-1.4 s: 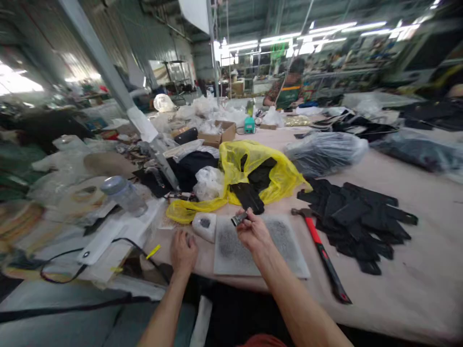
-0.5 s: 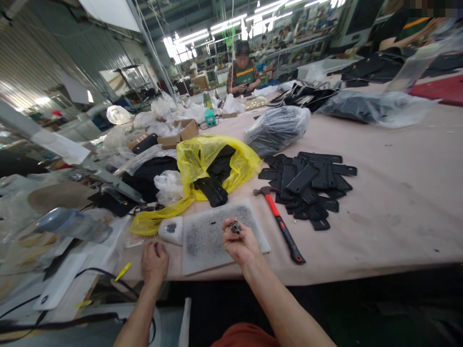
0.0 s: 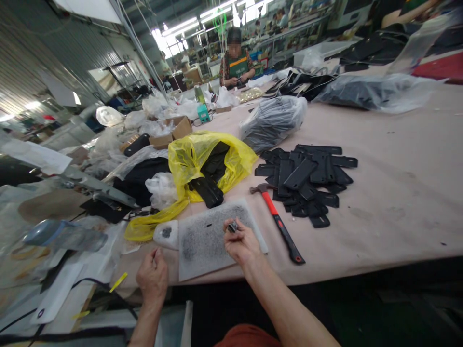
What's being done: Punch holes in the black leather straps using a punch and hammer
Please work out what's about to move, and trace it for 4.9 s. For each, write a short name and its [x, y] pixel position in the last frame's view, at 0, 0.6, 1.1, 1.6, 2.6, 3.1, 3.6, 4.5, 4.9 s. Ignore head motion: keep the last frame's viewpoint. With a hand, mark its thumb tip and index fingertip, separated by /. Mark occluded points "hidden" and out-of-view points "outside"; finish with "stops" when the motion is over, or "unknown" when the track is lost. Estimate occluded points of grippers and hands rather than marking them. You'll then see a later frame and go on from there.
metal hole punch: [233, 227] [237, 224] [237, 227] [229, 231] [200, 237] [189, 221] [188, 220] [185, 220] [182, 221]
black leather strap: hidden hidden hidden hidden hidden [201, 192] [207, 190] [217, 232] [216, 229]
black leather strap: hidden hidden hidden hidden hidden hidden hidden [210, 230] [207, 208]
left hand: [159, 252]/[160, 249] [205, 234]/[207, 229] [207, 226]/[210, 227] [151, 283]/[152, 282] [206, 245]/[211, 237] [196, 225]/[197, 226] [194, 224]/[195, 225] [194, 223]/[195, 224] [194, 221]/[197, 220]
right hand: [233, 219]/[234, 221] [244, 212]/[243, 218] [243, 217]/[242, 221] [236, 217]/[234, 224] [193, 233]/[198, 238] [204, 199]/[208, 197] [207, 199]/[209, 196] [223, 239]/[221, 228] [220, 235]/[218, 225]

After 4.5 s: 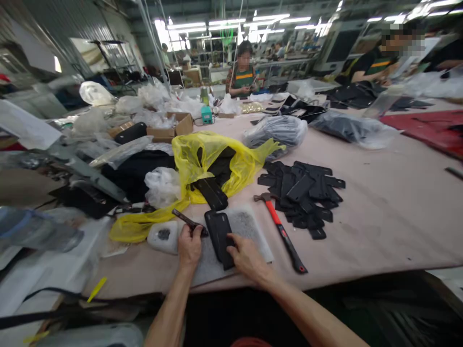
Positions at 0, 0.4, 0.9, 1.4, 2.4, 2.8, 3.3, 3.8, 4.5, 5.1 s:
metal hole punch: [189, 222] [187, 222] [196, 215] [193, 207] [219, 213] [225, 213] [228, 212] stops
red and black claw hammer: [280, 227] [280, 227] [280, 227] [280, 227] [280, 227] [280, 227] [281, 222] [284, 227] [285, 199] [287, 208]
black leather strap: [221, 237] [220, 234] [229, 235] [231, 245] stops
black leather strap: [213, 235] [209, 212] stops
left hand: [200, 225]/[199, 227] [202, 224]/[202, 223] [207, 219]/[208, 218] [205, 212]/[205, 211] [228, 218]/[229, 215] [230, 218]/[233, 215] stops
right hand: [231, 246]/[227, 233] [228, 241]/[224, 230] [239, 239]/[233, 230] [238, 252]/[234, 239] [241, 252]/[236, 239] [241, 253]/[237, 238] [277, 230]/[280, 224] [277, 211]/[277, 219] [287, 204]/[290, 215] [285, 214]/[292, 226]

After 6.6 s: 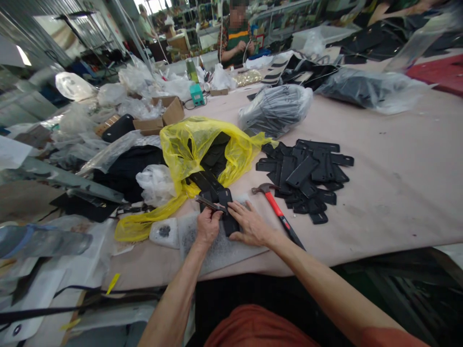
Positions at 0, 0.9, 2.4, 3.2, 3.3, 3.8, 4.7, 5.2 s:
metal hole punch: [211, 204] [217, 215] [231, 214] [231, 216] [230, 216] [226, 213] [197, 212] [197, 214]
red and black claw hammer: [279, 212] [279, 212] [327, 188] [268, 219] [278, 209] [281, 223] stops
black leather strap: [228, 212] [227, 205] [225, 204] [225, 204] [225, 204] [225, 204] [226, 207] [282, 154]
left hand: [219, 212]/[222, 209] [226, 220]/[230, 216] [229, 222]/[233, 219] [229, 222]/[232, 220] [229, 222]/[232, 220] [229, 221]/[232, 218] [207, 217]/[210, 214] [206, 219]/[208, 215]
right hand: [231, 239]/[227, 210] [238, 227]/[235, 211] [292, 198]/[291, 203] [271, 214]/[280, 220] [270, 215]/[281, 223] [250, 218]/[246, 205] [225, 205]/[231, 192] [278, 153]/[281, 144]

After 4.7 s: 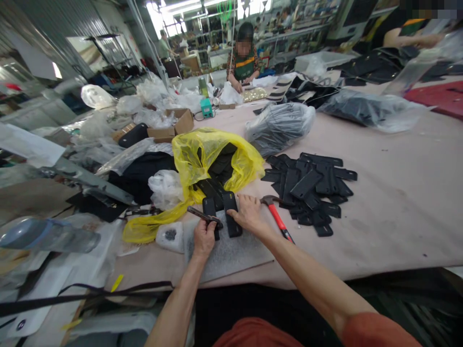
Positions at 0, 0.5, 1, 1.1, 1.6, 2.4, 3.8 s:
metal hole punch: [204, 217] [204, 219] [209, 221] [209, 223] [202, 225] [210, 217] [222, 216]
black leather strap: [231, 214] [287, 165] hidden hidden hidden hidden hidden
black leather strap: [210, 213] [210, 213] [208, 212] [213, 211] [234, 238] [231, 244] [233, 246]
left hand: [214, 222]/[216, 220] [212, 224]/[214, 221] [214, 226]/[217, 224] [213, 227]/[217, 223] [212, 226]/[214, 222] [221, 220]/[223, 219] [226, 220]/[229, 217]
right hand: [231, 211]/[237, 200] [283, 164]/[286, 156] [209, 212]/[199, 211] [212, 208]/[207, 207] [241, 238]/[237, 226] [240, 248]/[237, 232] [243, 242]/[242, 232]

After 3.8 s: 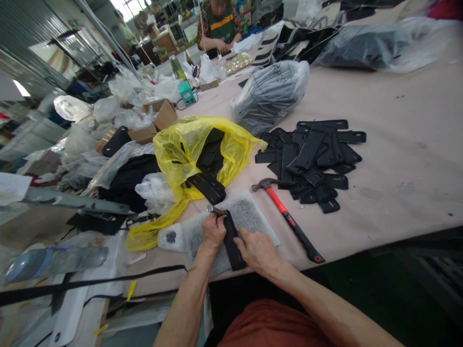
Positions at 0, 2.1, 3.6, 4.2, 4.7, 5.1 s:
metal hole punch: [216, 211] [222, 210] [204, 212] stops
red and black claw hammer: [287, 215] [317, 164] [281, 202] stops
right hand: [240, 236]/[239, 224] [259, 200]/[259, 207] [231, 229]/[227, 224] [226, 216]/[226, 219] stops

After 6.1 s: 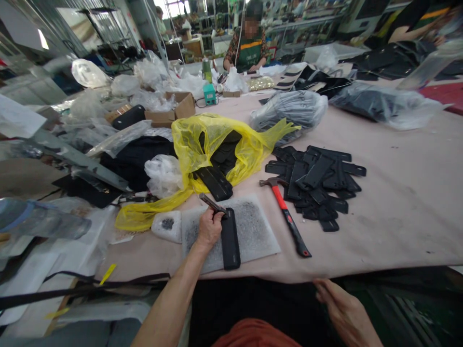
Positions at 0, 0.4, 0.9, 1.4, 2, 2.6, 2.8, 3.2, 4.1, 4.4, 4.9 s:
metal hole punch: [213, 205] [212, 205] [213, 204] [209, 200] [211, 211] [215, 215] [219, 216] [221, 215] [218, 213] [225, 214] [226, 215]
red and black claw hammer: [285, 212] [285, 212] [285, 212] [285, 212] [285, 212] [285, 212] [285, 212] [285, 212] [285, 210] [285, 210] [300, 197]
black leather strap: [230, 239] [230, 239] [230, 239] [229, 223] [228, 207] stops
left hand: [220, 213]/[224, 210] [220, 213]/[224, 210] [220, 213]/[224, 210] [219, 207]/[221, 204] [223, 218]/[227, 215] [227, 219]/[229, 217] stops
right hand: [322, 290]/[312, 286] [340, 308]/[325, 290] [289, 280]/[285, 265] [231, 242]/[229, 220] [235, 227]/[231, 209] [238, 227]/[234, 209] [238, 227]/[234, 209] [238, 227]/[233, 210] [285, 208]/[285, 206] [278, 203]/[279, 203] [299, 203]/[300, 212]

